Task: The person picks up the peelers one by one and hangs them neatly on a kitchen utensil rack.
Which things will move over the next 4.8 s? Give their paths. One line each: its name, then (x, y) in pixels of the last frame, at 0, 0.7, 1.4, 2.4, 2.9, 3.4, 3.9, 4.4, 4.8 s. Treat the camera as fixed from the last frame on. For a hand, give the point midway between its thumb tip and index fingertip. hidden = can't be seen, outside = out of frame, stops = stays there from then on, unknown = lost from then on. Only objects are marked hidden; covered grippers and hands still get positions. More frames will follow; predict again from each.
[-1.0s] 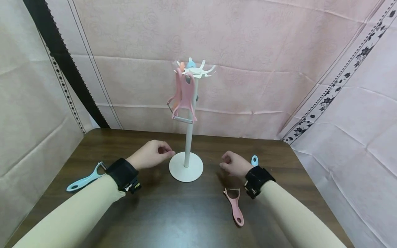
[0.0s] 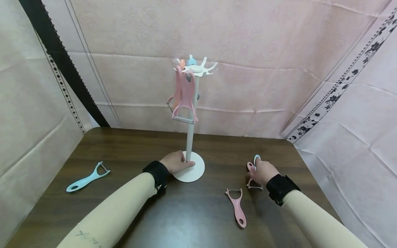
pink peeler: (251, 170) (249, 169) (248, 168) (244, 126) (231, 80) (211, 74) (211, 76) (211, 77) (210, 79)
right hand: (252, 168) (250, 173) (252, 174) (243, 125) (228, 76) (206, 69) (204, 70) (204, 74) (207, 84)

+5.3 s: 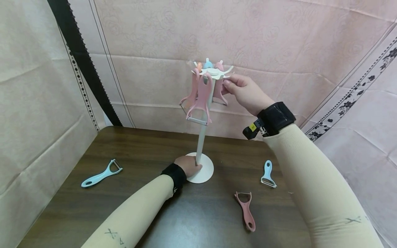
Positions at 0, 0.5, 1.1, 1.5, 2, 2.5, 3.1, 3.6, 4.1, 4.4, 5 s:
light blue peeler: (268, 174) (268, 174) (268, 174) (266, 179) (266, 180) (262, 166) (261, 164) (257, 153) (258, 144) (258, 135) (254, 104)
right hand: (220, 82) (232, 101) (257, 154) (263, 172) (263, 175) (266, 174) (266, 167) (262, 159) (259, 146) (259, 139) (253, 109)

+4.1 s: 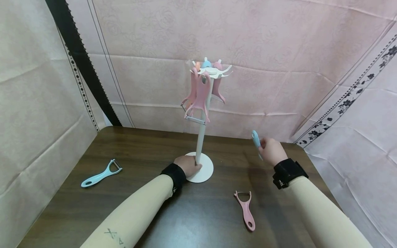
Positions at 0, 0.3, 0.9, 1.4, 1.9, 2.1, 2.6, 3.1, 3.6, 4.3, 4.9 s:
light blue peeler: (257, 143) (257, 134) (252, 103) (246, 84) (237, 77) (235, 78) (234, 78) (230, 84) (223, 88) stops
right hand: (258, 145) (258, 138) (252, 108) (245, 91) (237, 84) (234, 84) (232, 86) (229, 91) (228, 96) (237, 139) (243, 190)

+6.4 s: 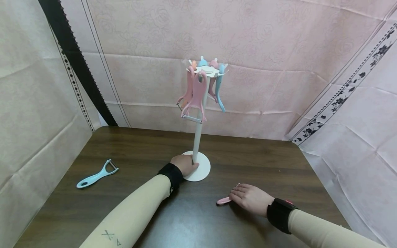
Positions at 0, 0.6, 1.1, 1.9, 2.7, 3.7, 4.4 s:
pink peeler: (228, 200) (223, 159) (236, 131) (239, 89) (232, 87) (230, 88) (225, 93)
right hand: (232, 196) (224, 162) (238, 135) (238, 95) (231, 93) (229, 96) (223, 100)

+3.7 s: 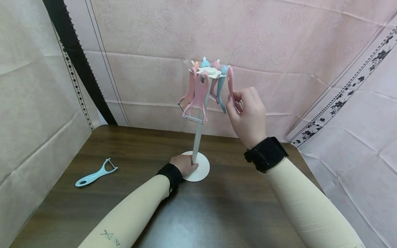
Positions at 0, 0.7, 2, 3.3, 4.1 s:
pink peeler: (231, 89) (226, 94) (219, 97) stops
left hand: (194, 164) (194, 164) (191, 167) (120, 167) (96, 175)
right hand: (231, 97) (225, 101) (236, 115) (192, 164) (193, 164)

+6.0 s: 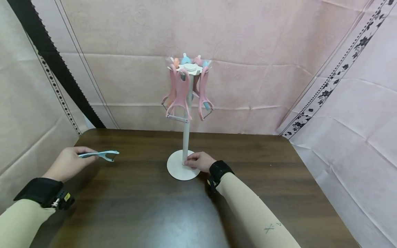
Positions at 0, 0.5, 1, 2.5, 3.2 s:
light blue peeler: (98, 154) (108, 143) (117, 113) (184, 95) (193, 96)
left hand: (97, 156) (105, 144) (113, 115) (182, 93) (190, 93)

